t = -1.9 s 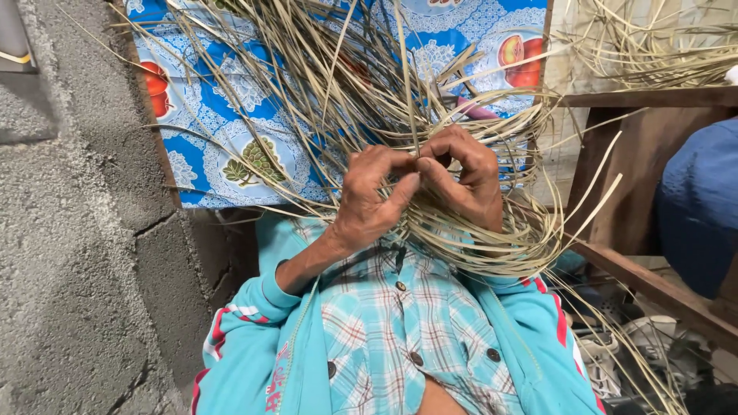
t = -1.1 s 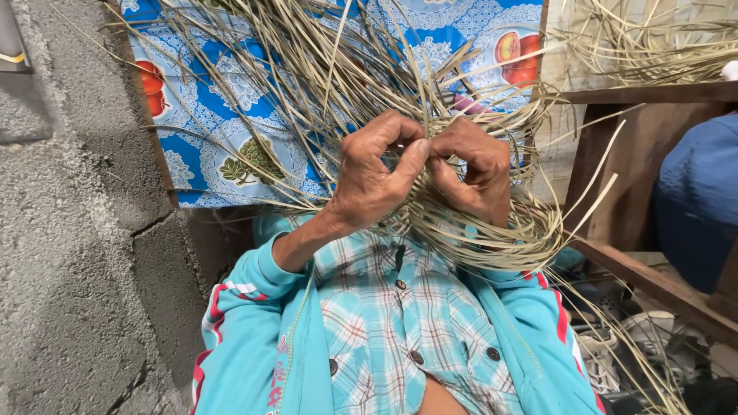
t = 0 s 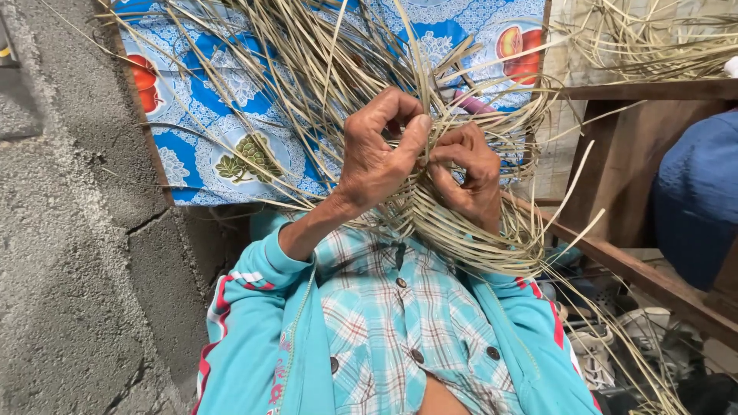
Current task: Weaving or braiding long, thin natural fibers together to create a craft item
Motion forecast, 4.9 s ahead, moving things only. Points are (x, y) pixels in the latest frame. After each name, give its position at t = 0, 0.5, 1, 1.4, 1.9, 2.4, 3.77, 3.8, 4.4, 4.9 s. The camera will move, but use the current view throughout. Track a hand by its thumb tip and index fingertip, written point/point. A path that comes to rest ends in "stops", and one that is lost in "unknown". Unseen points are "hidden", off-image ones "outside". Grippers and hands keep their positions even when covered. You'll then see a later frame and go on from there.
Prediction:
partly woven straw craft piece: (427, 179) (422, 178) (418, 175) (421, 171) (418, 169) (414, 170) (404, 182) stops
left hand: (423, 117)/(422, 129) (412, 126)/(417, 134) (412, 170)/(397, 173) (382, 174)/(388, 176) (383, 178)/(382, 178) (381, 175)/(382, 180) (385, 186)/(390, 186) (385, 188)/(390, 187) (388, 194)/(388, 196) (394, 198)/(399, 197)
right hand: (430, 163)/(428, 165) (422, 161)/(424, 159) (415, 169)/(417, 165) (399, 198)/(402, 190) (400, 201)/(395, 189) (398, 198)/(394, 186) (411, 180)/(413, 174) (412, 183)/(411, 175) (402, 203)/(404, 197) (413, 191)/(412, 182)

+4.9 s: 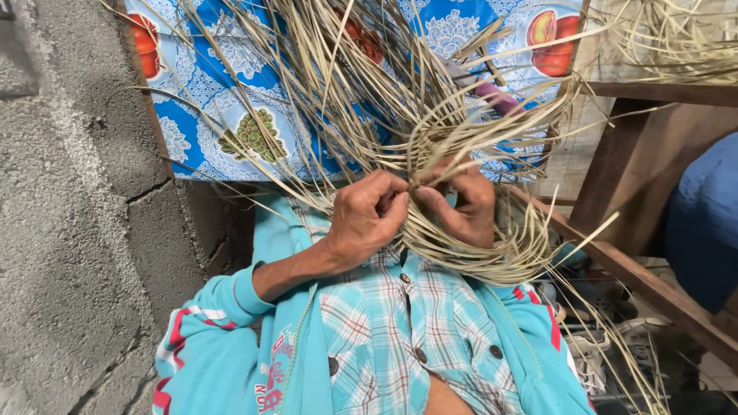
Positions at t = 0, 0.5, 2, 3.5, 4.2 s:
partly woven straw craft piece: (417, 182) (419, 183) (431, 141) (408, 146) (391, 134)
left hand: (402, 194)/(409, 193) (404, 192)/(412, 191) (413, 128)/(423, 133) (379, 143)/(376, 148) (384, 131)/(376, 123)
right hand: (423, 189)/(423, 180) (415, 190)/(414, 186) (413, 152)/(422, 143) (458, 114)/(467, 108) (384, 130)/(383, 115)

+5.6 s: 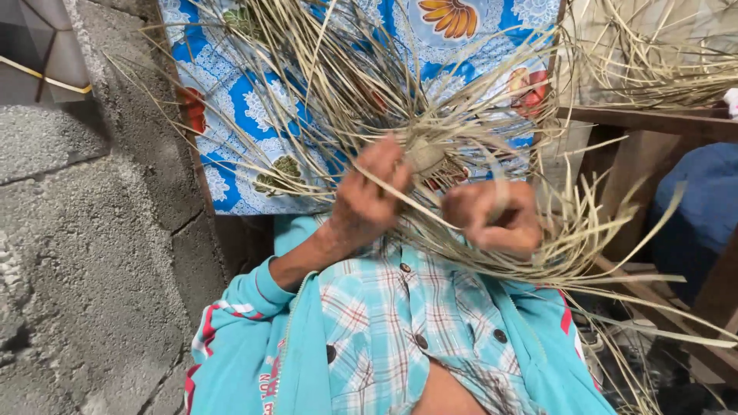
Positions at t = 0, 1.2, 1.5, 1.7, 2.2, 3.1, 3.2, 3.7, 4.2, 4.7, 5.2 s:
partly woven straw craft piece: (424, 167) (417, 173) (415, 168) (415, 168) (408, 181) (416, 181) (421, 181) (425, 178) (422, 183) (422, 183) (426, 178)
left hand: (410, 178)/(410, 175) (390, 168)/(390, 154) (292, 135)/(279, 126) (299, 124)/(279, 122) (392, 170)/(390, 176) (404, 176)/(402, 177) (406, 176)/(406, 178) (408, 175)/(413, 180) (410, 187)/(405, 190) (410, 183)/(404, 189) (411, 168)/(413, 186)
right hand: (476, 243)/(483, 242) (604, 264)/(601, 264) (653, 227)/(647, 222) (580, 195)/(573, 189) (413, 173)/(411, 164) (414, 198)/(415, 197) (431, 208)/(432, 210) (417, 197)/(416, 199) (428, 169)/(428, 174) (414, 164)/(419, 168) (432, 192)/(435, 193)

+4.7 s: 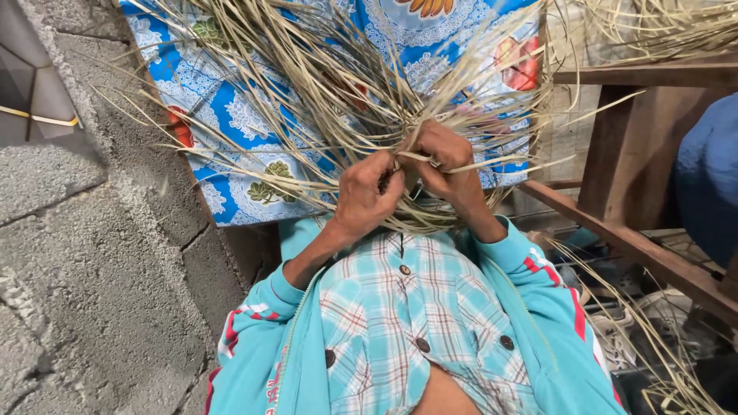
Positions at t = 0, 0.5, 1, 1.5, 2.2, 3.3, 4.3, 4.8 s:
left hand: (398, 172)/(392, 179) (395, 157)/(400, 176) (395, 158)/(401, 161) (407, 170)/(403, 177) (397, 154)/(394, 170) (399, 156)/(399, 165) (392, 153)/(392, 148) (391, 157)/(389, 152)
right hand: (396, 153)/(402, 157) (419, 181)/(422, 181) (411, 180)/(422, 190) (412, 147)/(416, 155) (410, 155)/(409, 147) (417, 179)/(419, 175) (399, 156)/(402, 144) (399, 159)/(406, 156)

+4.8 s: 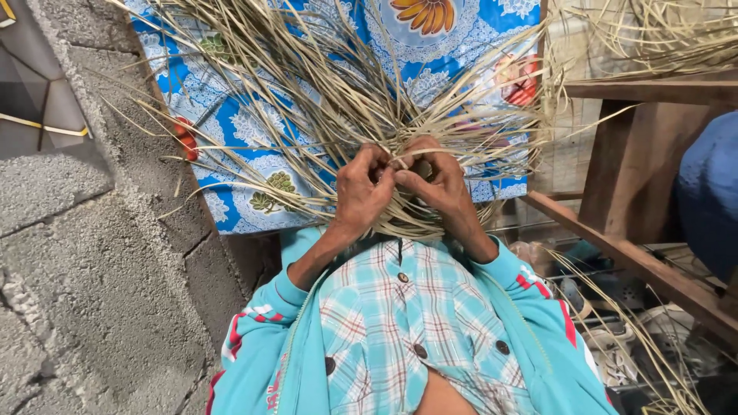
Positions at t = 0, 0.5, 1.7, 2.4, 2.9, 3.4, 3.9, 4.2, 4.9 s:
partly woven straw craft piece: (406, 179) (417, 168) (396, 184) (401, 188) (402, 187) (417, 171) (421, 181) (414, 183) (420, 174)
left hand: (389, 169)/(388, 164) (396, 151)/(381, 168) (378, 174)/(381, 178) (380, 180)/(387, 180) (388, 170)/(390, 177) (392, 176)/(398, 182) (404, 186)/(401, 190) (395, 179)/(398, 178) (394, 173)/(401, 179)
right hand: (397, 173)/(404, 170) (729, 257)/(684, 241) (390, 173)/(385, 164) (390, 180)/(389, 169) (393, 188)/(396, 182) (404, 190)/(406, 196) (425, 168)/(420, 171) (407, 176)/(404, 161) (410, 202)/(413, 211)

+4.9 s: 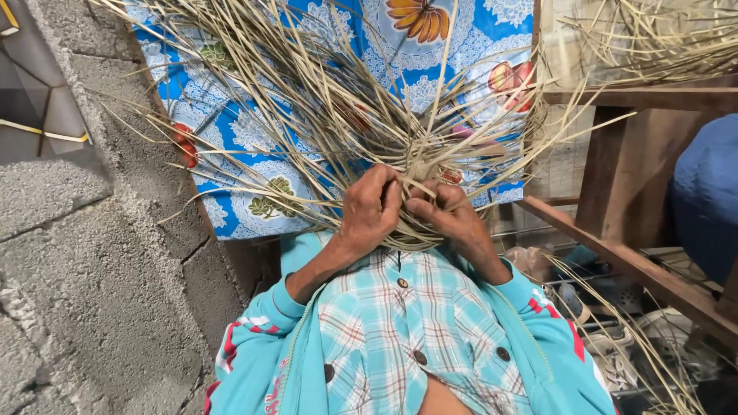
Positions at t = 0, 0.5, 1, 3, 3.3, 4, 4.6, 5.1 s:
partly woven straw craft piece: (417, 179) (415, 183) (411, 186) (415, 177) (413, 180) (402, 205) (402, 205) (413, 192)
left hand: (392, 178)/(399, 183) (396, 186)/(394, 188) (394, 181)/(396, 184) (438, 210)/(435, 216) (390, 168)/(380, 175) (384, 184)/(391, 185) (391, 182)/(393, 184) (395, 190)/(397, 187)
right hand: (408, 206)/(411, 215) (424, 184)/(428, 179) (408, 195)/(412, 194) (442, 207)/(437, 204) (552, 159)/(546, 144) (403, 180)/(402, 181) (405, 199)/(398, 195) (417, 195)/(413, 204)

